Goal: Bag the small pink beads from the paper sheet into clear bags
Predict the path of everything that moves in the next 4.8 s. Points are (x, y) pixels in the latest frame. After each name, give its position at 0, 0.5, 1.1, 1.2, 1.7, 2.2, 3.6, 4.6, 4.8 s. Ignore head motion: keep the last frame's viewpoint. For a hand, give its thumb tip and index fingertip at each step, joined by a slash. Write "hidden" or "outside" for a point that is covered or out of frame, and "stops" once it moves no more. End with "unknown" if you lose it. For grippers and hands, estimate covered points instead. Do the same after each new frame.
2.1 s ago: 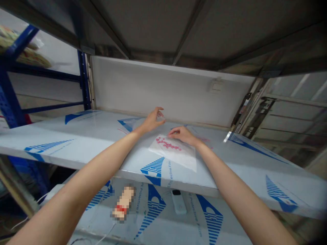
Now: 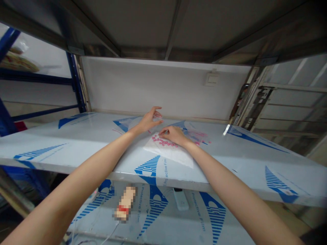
small clear zip bag: (155, 122) (160, 126) (152, 122) (152, 122) (159, 125) (153, 122) (161, 125) (164, 125) (165, 125)
left hand: (163, 122)/(162, 110) (169, 128)/(170, 115) (160, 120)/(158, 109) (160, 121)/(158, 110) (167, 128)/(168, 115) (161, 122)/(161, 111) (168, 126)/(168, 113) (162, 114)/(159, 116) (163, 114)/(160, 116)
right hand: (161, 136)/(159, 135) (164, 120)/(162, 120) (157, 135)/(156, 137) (159, 131)/(158, 132) (164, 118)/(163, 118) (164, 123)/(162, 123) (164, 115)/(163, 122) (168, 115)/(169, 110) (170, 116)/(175, 109)

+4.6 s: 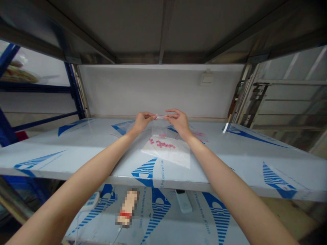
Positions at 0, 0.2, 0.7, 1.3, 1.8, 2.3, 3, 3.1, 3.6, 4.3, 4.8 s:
small clear zip bag: (160, 127) (162, 127) (161, 125) (161, 125) (162, 127) (164, 127) (186, 120) (191, 120) (186, 130) hidden hidden
small clear zip bag: hidden hidden hidden hidden hidden hidden hidden hidden (137, 130) (155, 132) (157, 130)
left hand: (158, 116)/(155, 118) (159, 116)/(157, 118) (157, 115)/(155, 116) (158, 116)/(155, 117) (161, 117)/(159, 118) (162, 118)/(161, 120) (143, 123)/(144, 118) (138, 124)/(136, 121) (142, 131)/(143, 133) (160, 127)/(160, 128) (159, 127)/(158, 128)
right hand: (164, 117)/(165, 112) (165, 118)/(170, 111) (167, 115)/(167, 116) (166, 115)/(166, 117) (162, 118)/(163, 118) (163, 117)/(166, 119) (187, 107)/(186, 107) (192, 108)/(190, 106) (176, 121)/(179, 124) (160, 126)/(160, 128) (160, 125)/(159, 129)

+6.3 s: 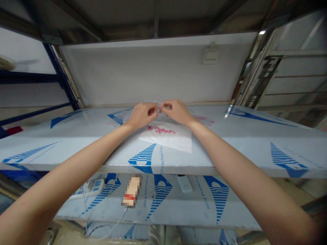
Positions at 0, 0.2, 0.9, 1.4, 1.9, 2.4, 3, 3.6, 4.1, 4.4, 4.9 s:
small clear zip bag: (157, 114) (158, 115) (152, 113) (150, 115) (153, 115) (150, 115) (149, 112) (153, 112) (149, 112) (148, 112) (152, 113)
left hand: (155, 111)/(155, 115) (164, 120)/(165, 106) (158, 111)/(154, 100) (158, 114)/(155, 105) (160, 116)/(158, 109) (159, 114)/(156, 107) (156, 108)/(152, 102) (161, 110)/(157, 103) (157, 108)/(152, 102) (156, 108)/(152, 102) (161, 111)/(157, 104)
right hand: (162, 108)/(159, 110) (161, 110)/(157, 114) (160, 114)/(159, 116) (158, 127)/(155, 127) (159, 108)/(159, 109) (162, 111)/(160, 109) (157, 129)/(156, 129) (158, 103)/(159, 103) (160, 126)/(159, 125) (159, 130)/(158, 130) (160, 104)/(160, 103)

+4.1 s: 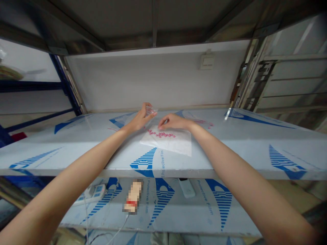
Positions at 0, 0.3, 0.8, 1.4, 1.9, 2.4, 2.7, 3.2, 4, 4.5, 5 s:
right hand: (160, 130)/(159, 130) (159, 134)/(158, 134) (160, 109)/(160, 108) (155, 133)/(154, 133) (159, 110)/(158, 111) (157, 124)/(157, 123) (158, 135)/(157, 134) (157, 118)/(158, 119) (156, 122)/(156, 121) (160, 135)/(160, 135) (158, 117)/(160, 117)

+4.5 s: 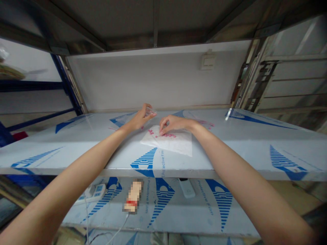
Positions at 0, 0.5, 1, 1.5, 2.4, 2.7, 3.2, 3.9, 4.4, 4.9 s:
small clear zip bag: (148, 118) (150, 119) (132, 117) (132, 119) (134, 119) (134, 119) (152, 118) (150, 118) (155, 120) (150, 116)
left hand: (156, 114)/(152, 109) (159, 114)/(156, 110) (139, 108)/(134, 107) (138, 120)/(132, 116) (136, 122)/(137, 116) (137, 123)/(138, 115) (159, 116)/(157, 109) (156, 112)/(156, 110) (164, 122)/(161, 113) (158, 116)/(155, 109)
right hand: (160, 135)/(161, 135) (158, 117)/(160, 117) (159, 125)/(158, 125) (159, 126)/(158, 127) (160, 128)/(159, 129) (160, 128)/(159, 129) (156, 117)/(156, 113) (157, 113)/(156, 112) (156, 113)/(156, 109) (156, 111)/(159, 116)

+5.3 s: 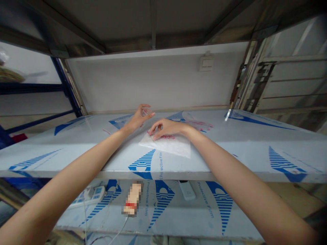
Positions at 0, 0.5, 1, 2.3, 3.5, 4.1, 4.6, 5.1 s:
small clear zip bag: (145, 116) (146, 118) (152, 121) (149, 121) (160, 117) (157, 119) (159, 120) (179, 104)
left hand: (155, 113)/(150, 107) (155, 112)/(150, 108) (161, 122)/(157, 115) (158, 121)/(155, 114) (153, 108)/(150, 110) (152, 109)/(151, 110) (154, 109)/(153, 112) (143, 115)/(142, 109)
right hand: (154, 139)/(151, 136) (154, 136)/(155, 135) (156, 112)/(154, 115) (154, 113)/(153, 116) (162, 105)/(166, 100) (158, 109)/(158, 110) (160, 109)/(160, 110) (184, 94)/(183, 95)

